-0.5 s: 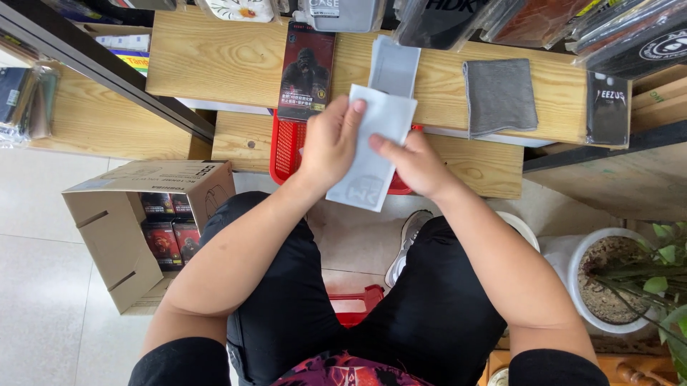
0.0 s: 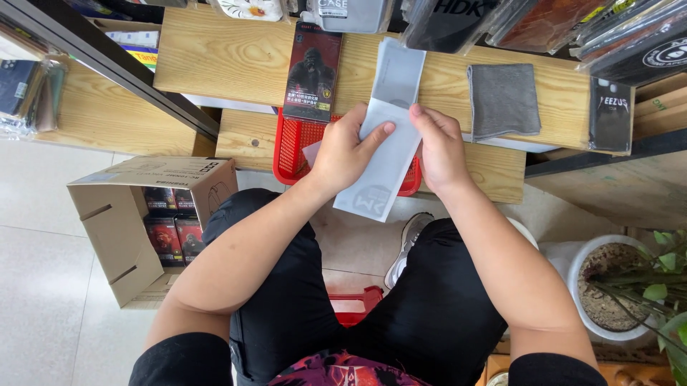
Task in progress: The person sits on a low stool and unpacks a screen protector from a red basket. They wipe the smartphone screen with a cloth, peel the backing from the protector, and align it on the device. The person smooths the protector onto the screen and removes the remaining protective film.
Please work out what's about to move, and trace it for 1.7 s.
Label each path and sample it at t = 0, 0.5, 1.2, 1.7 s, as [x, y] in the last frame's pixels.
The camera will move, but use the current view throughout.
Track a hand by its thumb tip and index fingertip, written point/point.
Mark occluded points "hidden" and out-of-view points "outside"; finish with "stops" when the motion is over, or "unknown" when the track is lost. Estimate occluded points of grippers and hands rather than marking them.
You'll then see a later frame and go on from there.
screen protector in translucent white sleeve: [378, 160] [356, 108] [312, 72] [315, 72]
left hand: [391, 119]/[377, 129] [354, 103]/[324, 66] [314, 78]/[306, 59] [341, 74]/[312, 47]
right hand: [415, 105]/[396, 111] [366, 136]/[363, 151] [380, 129]/[382, 127] [383, 134]/[383, 93]

